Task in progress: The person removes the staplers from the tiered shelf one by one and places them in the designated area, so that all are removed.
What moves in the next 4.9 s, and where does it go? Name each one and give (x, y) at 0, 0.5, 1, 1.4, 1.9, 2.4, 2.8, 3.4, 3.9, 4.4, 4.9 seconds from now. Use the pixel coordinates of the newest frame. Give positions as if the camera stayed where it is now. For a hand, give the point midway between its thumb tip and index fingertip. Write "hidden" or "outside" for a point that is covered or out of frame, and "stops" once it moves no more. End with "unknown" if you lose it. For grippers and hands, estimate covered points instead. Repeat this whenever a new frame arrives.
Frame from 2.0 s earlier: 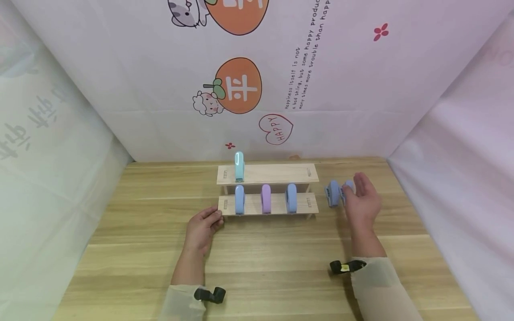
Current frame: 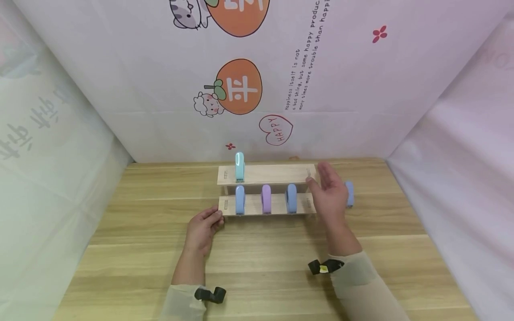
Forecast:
right hand: (320, 170) (311, 168) (304, 169) (296, 169) (286, 168) (278, 170) (270, 169) (262, 170) (257, 169) (252, 169) (248, 168)

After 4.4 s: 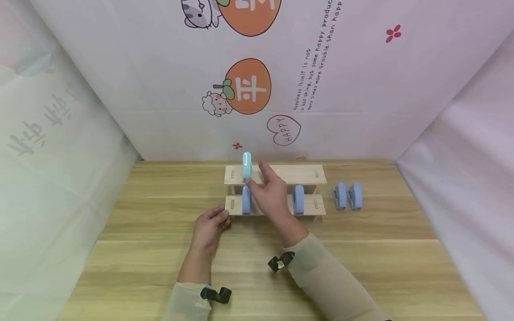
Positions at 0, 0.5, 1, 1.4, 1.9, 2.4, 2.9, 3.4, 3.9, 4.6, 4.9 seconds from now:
mint green stapler: (247, 165) (247, 165) (247, 165) (247, 165) (246, 166) (247, 165) (248, 166) (250, 165) (255, 164) (264, 163) (269, 163)
right hand: (259, 169) (256, 168) (252, 166) (250, 165) (250, 164) (252, 164) (253, 164) (257, 163) (261, 163) (270, 161) (275, 162)

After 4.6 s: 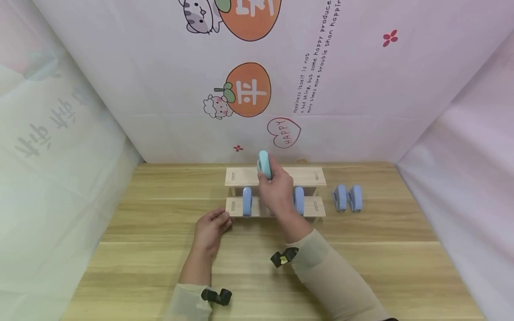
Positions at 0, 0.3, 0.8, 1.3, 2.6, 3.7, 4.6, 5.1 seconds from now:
mint green stapler: (264, 165) (269, 165) (277, 166) (285, 166) (303, 168) (318, 175) (332, 178) (339, 181)
right hand: (270, 163) (275, 163) (282, 164) (291, 164) (309, 165) (324, 173) (338, 178) (345, 180)

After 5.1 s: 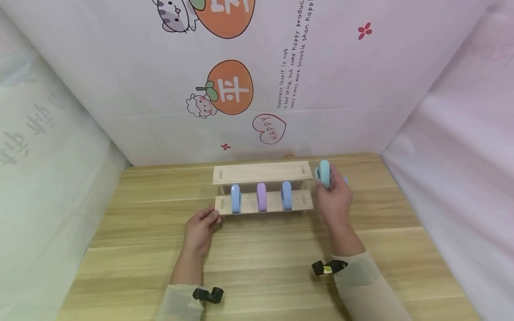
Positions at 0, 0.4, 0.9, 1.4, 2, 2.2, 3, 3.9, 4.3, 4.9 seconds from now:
mint green stapler: (324, 174) (331, 175) (338, 177) (348, 177) (356, 179) (359, 180) (363, 182) (361, 184) (360, 185) hidden
right hand: (330, 173) (337, 174) (346, 176) (355, 176) (364, 178) (366, 178) (370, 180) (368, 184) (367, 185) unknown

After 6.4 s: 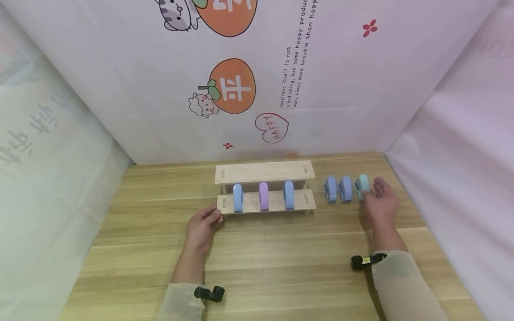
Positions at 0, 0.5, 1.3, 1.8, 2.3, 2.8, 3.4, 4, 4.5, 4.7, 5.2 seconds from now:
right hand: (378, 184) (377, 183) (374, 182) (369, 182) (360, 182) (350, 181) (340, 183) (330, 186) (321, 189) (316, 191) (307, 194)

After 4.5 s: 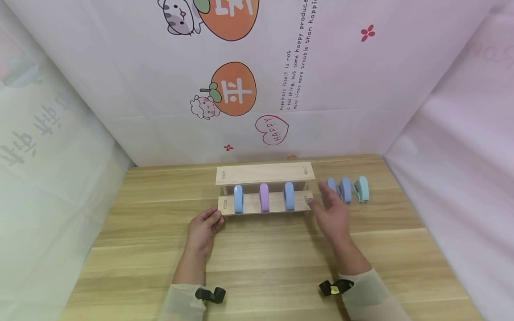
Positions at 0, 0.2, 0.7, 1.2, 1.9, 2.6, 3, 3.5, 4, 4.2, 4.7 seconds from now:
blue stapler: (289, 196) (289, 196) (289, 196) (289, 196) (289, 196) (289, 195) (289, 196) (289, 197) (293, 197) (296, 197) (304, 198)
right hand: (320, 190) (316, 191) (307, 195) (301, 195) (295, 194) (294, 194) (294, 194) (295, 196) (299, 196) (302, 196) (309, 197)

